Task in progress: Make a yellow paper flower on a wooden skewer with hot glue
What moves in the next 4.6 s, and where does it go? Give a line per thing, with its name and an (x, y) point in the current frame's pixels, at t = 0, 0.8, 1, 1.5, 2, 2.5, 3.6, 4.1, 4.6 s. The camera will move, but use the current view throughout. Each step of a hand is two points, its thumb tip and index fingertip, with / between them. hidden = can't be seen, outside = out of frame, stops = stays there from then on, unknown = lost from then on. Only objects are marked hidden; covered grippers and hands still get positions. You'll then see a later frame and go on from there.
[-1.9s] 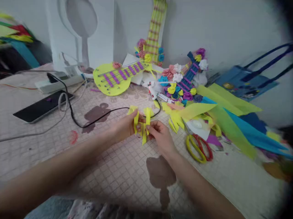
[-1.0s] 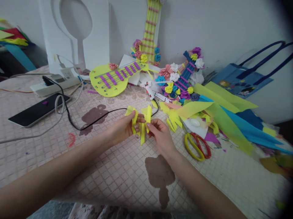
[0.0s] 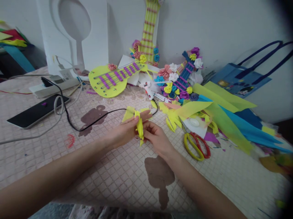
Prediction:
bundle of folded yellow paper strips: (140, 127) (138, 128) (129, 116) (127, 114) (127, 115) (128, 115) (129, 115) (123, 107) (127, 111)
left hand: (141, 117)/(150, 112) (144, 120)/(152, 122) (135, 111)/(142, 112) (133, 111)/(135, 115) (135, 114)/(135, 118) (135, 115)/(137, 118) (140, 119)/(136, 121) (129, 112)/(126, 113) (135, 118)/(132, 120)
right hand: (141, 129)/(143, 131) (140, 129)/(141, 133) (153, 120)/(152, 124) (142, 133)/(147, 135) (144, 131)/(148, 134) (149, 127)/(150, 129) (145, 124)/(147, 128) (141, 126)/(142, 127) (143, 122)/(145, 126)

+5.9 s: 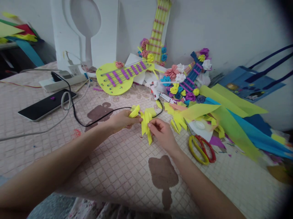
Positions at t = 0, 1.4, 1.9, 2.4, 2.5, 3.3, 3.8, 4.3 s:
bundle of folded yellow paper strips: (135, 113) (133, 111) (131, 108) (132, 109) (132, 109) (139, 116) (135, 116) (135, 116)
single folded yellow paper strip: (149, 136) (149, 136) (149, 131) (152, 130) (156, 127) (179, 125) hidden hidden
left hand: (143, 121)/(140, 123) (141, 116)/(140, 119) (140, 113)/(137, 116) (141, 114)/(140, 118) (141, 114)/(140, 118) (149, 124)/(146, 126) (146, 120)/(143, 121) (147, 119)/(143, 121)
right hand: (149, 124)/(150, 128) (157, 121)/(158, 123) (147, 133)/(151, 133) (152, 130)/(153, 131) (156, 128)/(157, 129) (151, 124)/(151, 126) (145, 129)/(146, 113) (153, 123)/(149, 118)

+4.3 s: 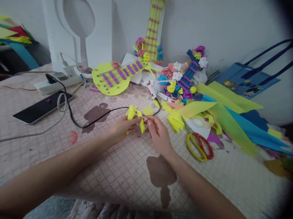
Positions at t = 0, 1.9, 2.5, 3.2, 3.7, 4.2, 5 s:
bundle of folded yellow paper strips: (131, 116) (141, 123) (145, 134) (145, 135) (142, 134) stops
left hand: (144, 119)/(140, 121) (148, 121)/(150, 118) (144, 134)/(148, 136) (144, 136)/(148, 138) (141, 135)/(143, 132) (140, 134)/(142, 133) (138, 135)/(140, 130)
right hand: (149, 123)/(146, 118) (141, 125)/(144, 128) (165, 122)/(155, 118) (160, 124)/(149, 118) (145, 138)/(140, 126) (147, 135)/(144, 135) (149, 133)/(148, 135)

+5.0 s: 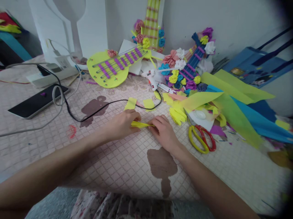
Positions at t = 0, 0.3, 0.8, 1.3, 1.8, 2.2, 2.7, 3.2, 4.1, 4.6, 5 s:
bundle of folded yellow paper strips: (142, 125) (145, 125) (145, 125) (144, 124) (145, 122) (145, 123) (146, 124) (145, 124) (148, 116) stops
left hand: (138, 129)/(140, 123) (139, 125)/(142, 126) (139, 125)/(141, 126) (141, 126)/(144, 122) (143, 125)/(143, 120) (143, 124)/(144, 122) (141, 124)/(142, 124) (143, 125)/(144, 125) (146, 119)/(142, 120) stops
right hand: (150, 126)/(148, 128) (150, 127)/(148, 127) (156, 123)/(151, 122) (150, 126)/(149, 127) (152, 125)/(151, 126) (152, 126)/(150, 127) (150, 128)/(149, 120) (149, 126)/(148, 128) (209, 112)/(206, 112) (205, 115)/(203, 115) (201, 120)/(196, 111)

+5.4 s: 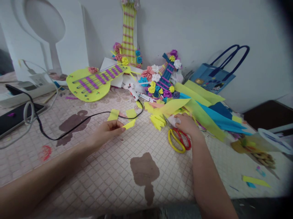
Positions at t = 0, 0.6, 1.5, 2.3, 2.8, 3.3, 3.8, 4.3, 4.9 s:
bundle of folded yellow paper strips: (128, 125) (128, 126) (135, 141) (135, 147) (135, 151) (133, 142) (131, 138) (127, 129) (125, 136)
small clear spool of thread: (178, 120) (179, 121) (139, 130) (136, 139) (137, 144) (134, 136) (133, 133) (135, 145) (129, 143)
left hand: (126, 130)/(123, 131) (126, 130)/(123, 130) (132, 143)/(132, 143) (131, 148)/(131, 147) (131, 153)/(131, 151) (130, 144)/(129, 144) (129, 142)/(127, 143) (125, 130)/(124, 131) (126, 136)/(128, 137)
right hand: (177, 123)/(174, 117) (177, 122)/(174, 119) (141, 123)/(141, 131) (138, 129)/(134, 132) (137, 136)/(137, 137) (142, 128)/(142, 129) (144, 126)/(145, 127) (140, 136)/(135, 137) (132, 136)/(128, 138)

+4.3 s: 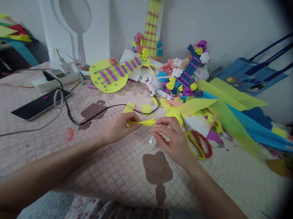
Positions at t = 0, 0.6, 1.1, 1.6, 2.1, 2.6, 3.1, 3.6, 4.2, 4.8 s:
bundle of folded yellow paper strips: (143, 123) (142, 130) (144, 131) (143, 130) (143, 130) (144, 130) (145, 130) (146, 130) stops
small clear spool of thread: (152, 142) (146, 138) (145, 140) (140, 142) (142, 141) (141, 142) (143, 141) (143, 140) (143, 138) (142, 137)
left hand: (141, 125)/(140, 126) (142, 131)/(144, 132) (142, 132)/(144, 133) (143, 132)/(144, 131) (143, 132)/(144, 130) (143, 132)/(144, 131) (143, 132)/(145, 127) (143, 131)/(144, 123) (143, 131)/(149, 132) (142, 129)/(147, 128)
right hand: (158, 133)/(153, 133) (149, 132)/(145, 132) (149, 132)/(146, 133) (149, 132)/(146, 133) (148, 131)/(146, 133) (148, 132)/(146, 133) (150, 132)/(152, 122) (150, 129)/(151, 125) (152, 128)/(152, 126) (155, 129)/(152, 126)

